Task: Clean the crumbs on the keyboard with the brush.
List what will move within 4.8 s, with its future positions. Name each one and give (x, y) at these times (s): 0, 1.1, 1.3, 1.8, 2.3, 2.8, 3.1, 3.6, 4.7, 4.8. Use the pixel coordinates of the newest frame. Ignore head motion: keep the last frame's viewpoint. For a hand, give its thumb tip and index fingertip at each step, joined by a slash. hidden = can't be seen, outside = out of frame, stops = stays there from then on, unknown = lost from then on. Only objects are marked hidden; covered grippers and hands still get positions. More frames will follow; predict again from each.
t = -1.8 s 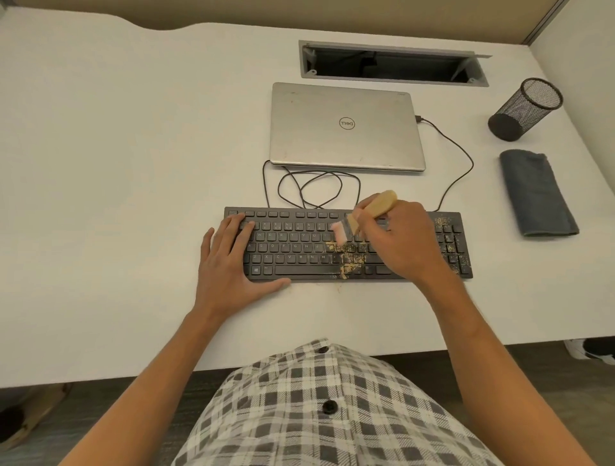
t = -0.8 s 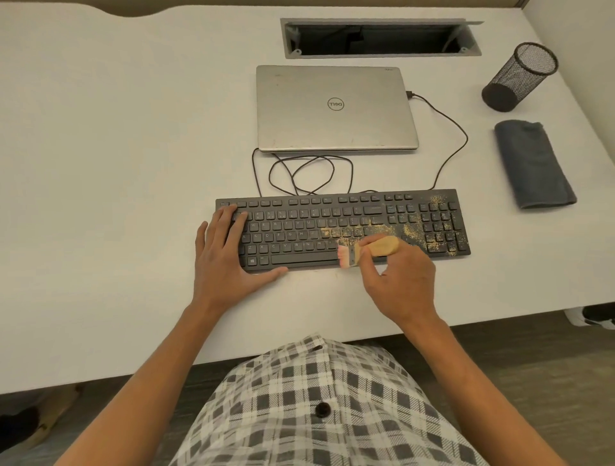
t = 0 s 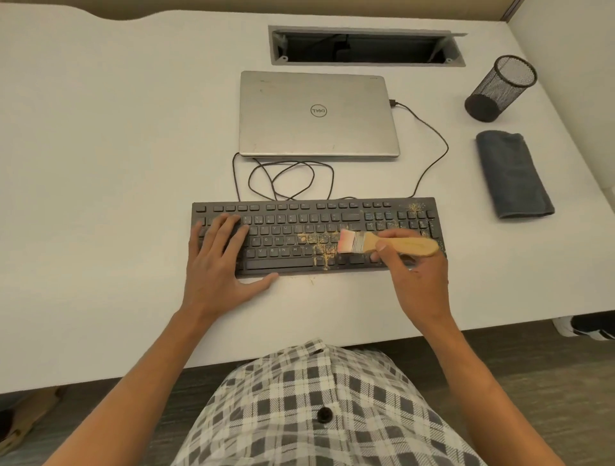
small wooden-handled brush: (384, 244) (300, 208) (309, 214) (298, 204) (301, 207) (291, 204) (291, 213) (290, 225) (286, 228) (285, 213)
left hand: (272, 270)/(239, 228) (301, 267)/(257, 218) stops
right hand: (381, 245)/(377, 243) (290, 205)/(304, 220) (299, 207)/(329, 217) (288, 201)/(318, 211) (291, 200)/(320, 210) (280, 204)/(311, 211) (279, 212)/(312, 216) (279, 221)/(305, 222) (276, 220)/(301, 218) (275, 212)/(301, 213)

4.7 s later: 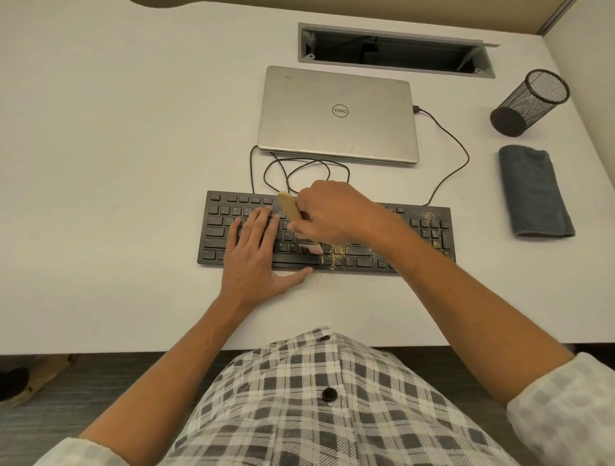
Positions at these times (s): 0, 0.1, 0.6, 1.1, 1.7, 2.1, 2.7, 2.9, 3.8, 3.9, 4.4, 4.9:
small wooden-handled brush: (298, 222) (298, 207) (300, 221) (283, 219) (295, 206) (293, 204) (289, 215) (302, 227) (291, 230) (319, 230) (327, 225) (422, 225)
left hand: (306, 263)/(270, 214) (306, 262)/(271, 213) (306, 262)/(271, 214) (306, 262)/(271, 216) (306, 262)/(270, 213) (307, 262)/(270, 214) (306, 262)/(270, 215) (304, 262)/(269, 215) (239, 264)/(214, 218) (238, 263)/(215, 218) (293, 260)/(265, 211) (338, 264)/(312, 212)
right hand: (288, 213)/(313, 214) (288, 205)/(314, 208) (288, 215)/(316, 214) (275, 215)/(302, 219) (286, 202)/(311, 205) (284, 201)/(311, 207) (280, 212)/(310, 219) (288, 221)/(315, 223) (286, 223)/(303, 233) (312, 223)/(324, 233) (324, 216)/(334, 229) (424, 219)/(414, 222)

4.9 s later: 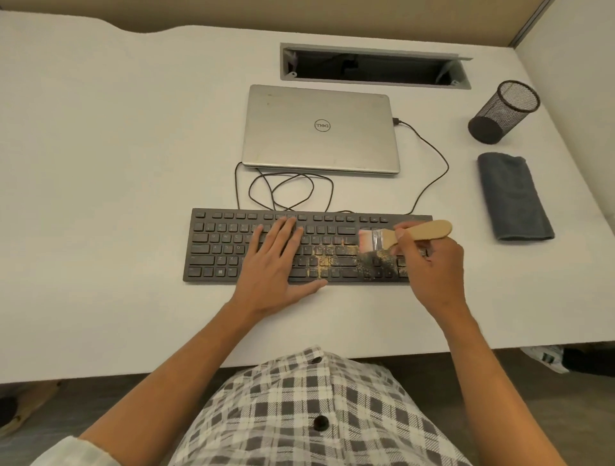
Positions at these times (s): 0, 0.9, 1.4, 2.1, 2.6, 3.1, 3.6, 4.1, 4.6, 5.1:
small wooden-handled brush: (402, 235) (434, 212) (442, 214) (457, 210) (385, 225) (314, 228) (312, 230) (302, 216) (297, 229) (303, 235)
left hand: (324, 277)/(297, 226) (385, 281)/(353, 211) (386, 282)/(353, 211) (375, 282)/(343, 210) (315, 282)/(281, 210) (299, 281)/(273, 209) stops
right hand: (403, 229)/(394, 233) (445, 203)/(433, 213) (447, 205)/(436, 213) (464, 201)/(454, 213) (389, 215)/(379, 229) (311, 217)/(307, 231) (308, 217)/(323, 239) (293, 207)/(317, 223) (286, 216)/(312, 226) (293, 223)/(319, 231)

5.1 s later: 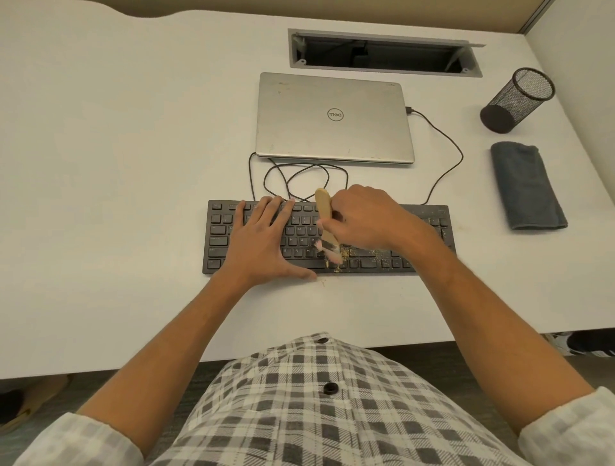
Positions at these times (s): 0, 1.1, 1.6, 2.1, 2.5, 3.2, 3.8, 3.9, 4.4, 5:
small wooden-handled brush: (327, 226) (322, 233) (311, 231) (323, 227) (312, 230) (319, 233) (309, 225) (312, 215) (317, 216) (315, 221)
right hand: (316, 213)/(343, 222) (311, 223)/(339, 231) (306, 227)/(334, 234) (312, 218)/(339, 224) (302, 224)/(326, 228) (303, 220)/(326, 223) (299, 214)/(319, 217) (301, 204)/(322, 208) (306, 207)/(329, 222) (306, 213)/(328, 226)

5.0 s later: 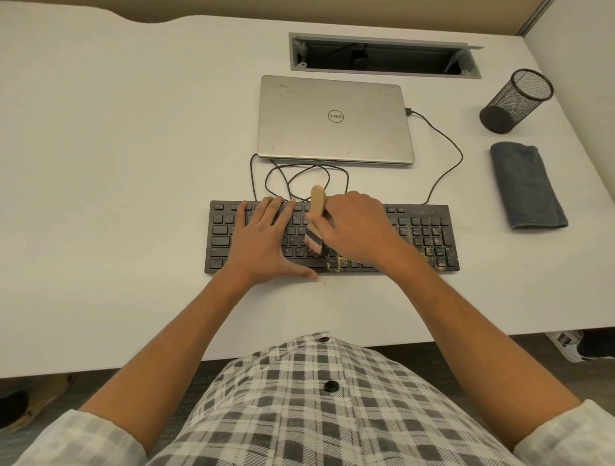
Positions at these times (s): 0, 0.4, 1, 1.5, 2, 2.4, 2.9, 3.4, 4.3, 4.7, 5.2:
small wooden-handled brush: (316, 220) (341, 197) (374, 201) (377, 209) (438, 206) (431, 202) (421, 193) (416, 202) (406, 208) (403, 215) (401, 218)
left hand: (319, 272)/(292, 198) (319, 272)/(292, 198) (319, 272)/(292, 198) (336, 275)/(307, 197) (352, 274)/(327, 195) (380, 274)/(358, 196) stops
right hand: (307, 213)/(329, 225) (336, 184)/(349, 203) (373, 187)/(374, 201) (379, 200)/(376, 212) (446, 197)/(437, 196) (432, 193)/(425, 194) (425, 184)/(430, 202) (416, 194)/(421, 213) (406, 198)/(406, 212) (402, 205)/(400, 221) (402, 207)/(401, 220)

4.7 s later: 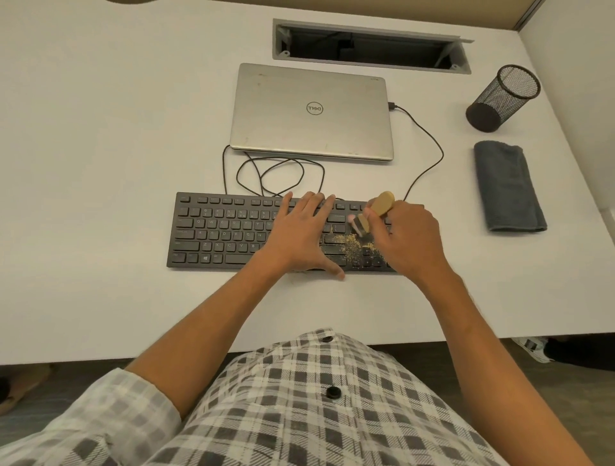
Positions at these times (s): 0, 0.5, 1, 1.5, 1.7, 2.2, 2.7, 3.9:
small wooden-handled brush: (371, 214) (369, 217) (371, 220) (386, 209) (409, 207) (403, 206) (390, 217) (414, 204)
right hand: (368, 204)/(370, 220) (369, 206)/(371, 219) (369, 212)/(368, 220) (390, 199)/(392, 214) (414, 195)/(411, 205) (404, 194)/(403, 208) (388, 198)/(400, 215) (414, 189)/(422, 209)

